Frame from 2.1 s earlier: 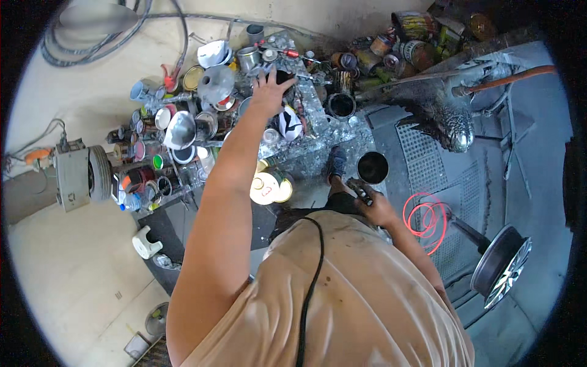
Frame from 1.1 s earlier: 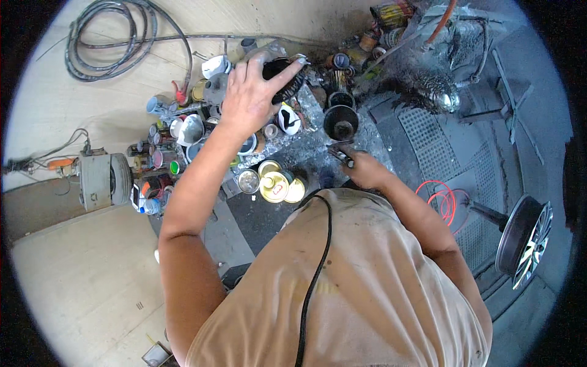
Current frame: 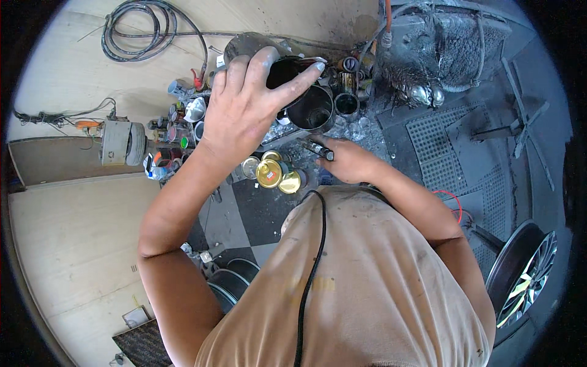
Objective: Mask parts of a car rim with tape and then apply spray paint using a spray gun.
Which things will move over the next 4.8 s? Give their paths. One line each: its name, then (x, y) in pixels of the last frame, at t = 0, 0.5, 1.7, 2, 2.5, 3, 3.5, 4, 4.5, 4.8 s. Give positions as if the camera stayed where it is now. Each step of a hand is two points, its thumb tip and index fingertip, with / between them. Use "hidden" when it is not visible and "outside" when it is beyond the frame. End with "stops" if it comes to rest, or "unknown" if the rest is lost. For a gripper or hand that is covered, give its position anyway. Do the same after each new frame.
spray gun with metal cup: (313, 136) (315, 136) (361, 127) (351, 132) (350, 138) (362, 143) (368, 150) (402, 161) (442, 203) (454, 222)
small cup of black paint: (293, 77) (298, 75) (257, 64) (270, 68) (271, 71) (271, 78) stops
orange air hose: (449, 200) (449, 194) (442, 194) (428, 187) (410, 179) (418, 186) (432, 198) (457, 232) (465, 251) (468, 257)
left hand: (273, 92)/(313, 68) (274, 90)/(318, 67) (264, 83)/(250, 47) (270, 82)/(267, 53) (273, 83)/(269, 58) (276, 91)/(268, 65) (275, 82)/(267, 61) (329, 147)/(327, 144) (373, 162)/(369, 157) (374, 161)/(368, 157)
right hand: (323, 163)/(314, 140) (326, 162)/(315, 138) (363, 152)/(359, 133) (348, 149)/(349, 137) (344, 157)/(347, 145) (354, 163)/(359, 146) (363, 168)/(366, 154) (395, 180)/(399, 164) (423, 222)/(428, 212) (435, 229)/(441, 223)

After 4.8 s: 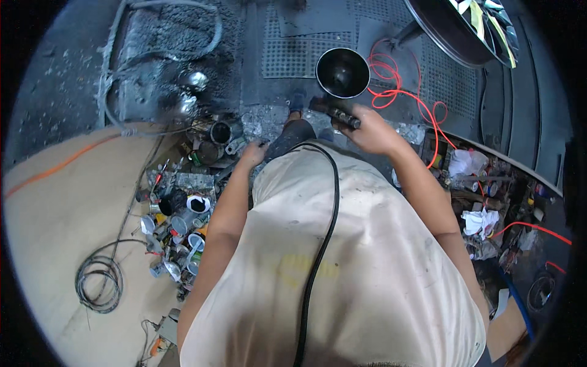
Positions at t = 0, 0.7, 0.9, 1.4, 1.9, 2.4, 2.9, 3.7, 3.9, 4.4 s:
spray gun with metal cup: (338, 97) (345, 23) (385, 12) (473, 33) (530, 66) (541, 77) (526, 53) (521, 43) stops
alloy car rim with masking tape: (466, 26) (466, 26) (466, 26) (466, 26) (466, 26) (462, 13) (458, 23) (452, 28) stops
orange air hose: (394, 90) (418, 29) (445, 30) (514, 73) (509, 29) (519, 60) (487, 12) stops
left hand: (266, 144)/(263, 146) (281, 92)/(276, 93) (298, 81)/(293, 81) (350, 56)/(351, 52) (382, 29)/(392, 41) (383, 17)/(382, 26) (377, 8)/(376, 8) (371, 3)/(373, 6) stops
right hand: (334, 128)/(333, 116) (344, 42)/(345, 32) (382, 29)/(378, 12) (471, 47)/(462, 24) (531, 73)/(513, 45) (534, 71)/(529, 74) (524, 56)/(523, 57) (519, 44)/(518, 48) stops

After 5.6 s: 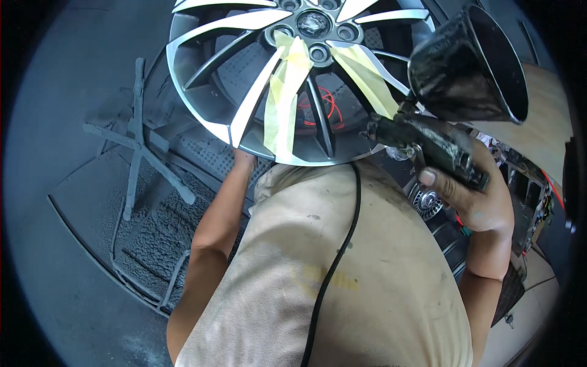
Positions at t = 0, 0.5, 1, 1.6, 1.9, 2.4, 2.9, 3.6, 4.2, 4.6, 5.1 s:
spray gun with metal cup: (434, 124) (429, 116) (425, 103) (412, 92) (422, 98) (410, 89) (409, 86) (420, 96) (412, 90) (430, 103) (426, 98)
alloy car rim with masking tape: (307, 50) (266, 32) (243, 24) (223, 23) (242, 34) (241, 22) (240, 20) (247, 13) (251, 24) (253, 26) (256, 28)
orange air hose: (328, 107) (319, 98) (406, 205) (381, 165) (384, 158) (385, 166) (382, 155) (387, 154) stops
left hand: (248, 122)/(249, 114) (269, 139)/(268, 124) (255, 138)/(263, 127) (257, 128)/(276, 122) (246, 136)/(256, 126) (258, 141)/(263, 124) (260, 119)/(281, 114) (247, 131)/(260, 122) (257, 123)/(277, 114) unknown
right hand: (420, 174)/(423, 135) (404, 168)/(410, 142) (387, 143)/(397, 119) (380, 119)/(388, 109) (394, 123)/(400, 115) (381, 120)/(387, 104) (380, 115)/(387, 97) (392, 126)/(395, 116) (383, 121)/(388, 104) (405, 127)/(408, 124) (396, 126)/(399, 114)

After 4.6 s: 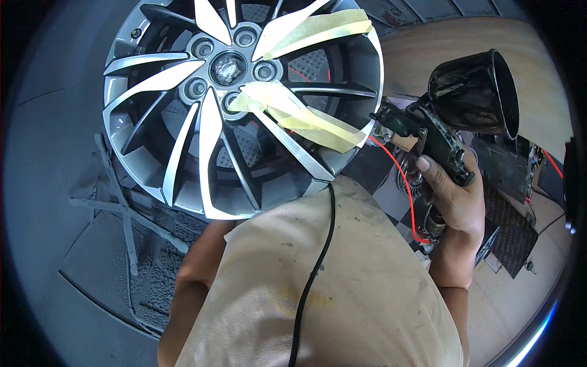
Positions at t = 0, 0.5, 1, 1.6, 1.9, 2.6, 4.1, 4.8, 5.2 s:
spray gun with metal cup: (442, 125) (439, 122) (444, 108) (458, 109) (460, 110) (462, 111) (456, 128) (461, 135) (464, 145)
alloy car rim with masking tape: (240, 93) (242, 92) (243, 91) hidden hidden hidden (266, 98) (272, 104) (271, 107)
orange air hose: (405, 182) (406, 188) (393, 176) (386, 173) stops
right hand: (419, 157)/(420, 150) (412, 161)/(410, 141) (414, 138)/(413, 138) (419, 121)/(414, 121) unknown

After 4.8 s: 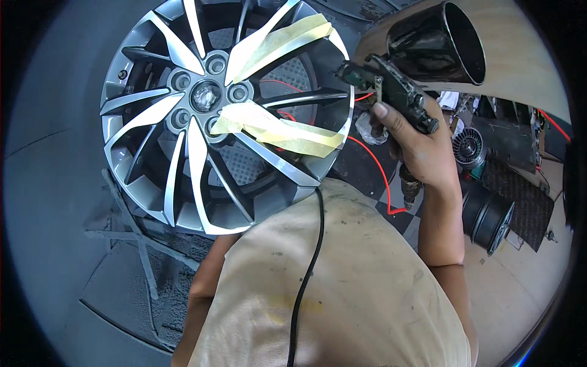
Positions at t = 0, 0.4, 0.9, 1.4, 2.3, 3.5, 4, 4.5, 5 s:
spray gun with metal cup: (404, 79) (411, 88) (416, 105) (372, 129) (336, 199) (253, 340) (282, 357) stops
alloy car rim with masking tape: (225, 108) (225, 112) (223, 107) (235, 115) stops
orange air hose: (381, 167) (383, 165) (347, 150) (290, 125) (323, 140) (356, 285) (339, 281) stops
left hand: (239, 184)/(256, 174) (241, 189)/(250, 171) (238, 185)/(236, 177) (279, 208)/(277, 211) (325, 259)/(328, 261) (390, 246)/(390, 243) (375, 270)/(375, 268) (324, 275)/(324, 275) (335, 230)/(331, 229)
right hand: (380, 107)/(378, 104) (387, 109)/(385, 110) (393, 112)/(389, 109) (362, 144)/(354, 132) (342, 195)/(330, 187) (257, 349)/(253, 338) (306, 335)/(287, 334) (367, 184)/(369, 172) (357, 192)/(355, 182)

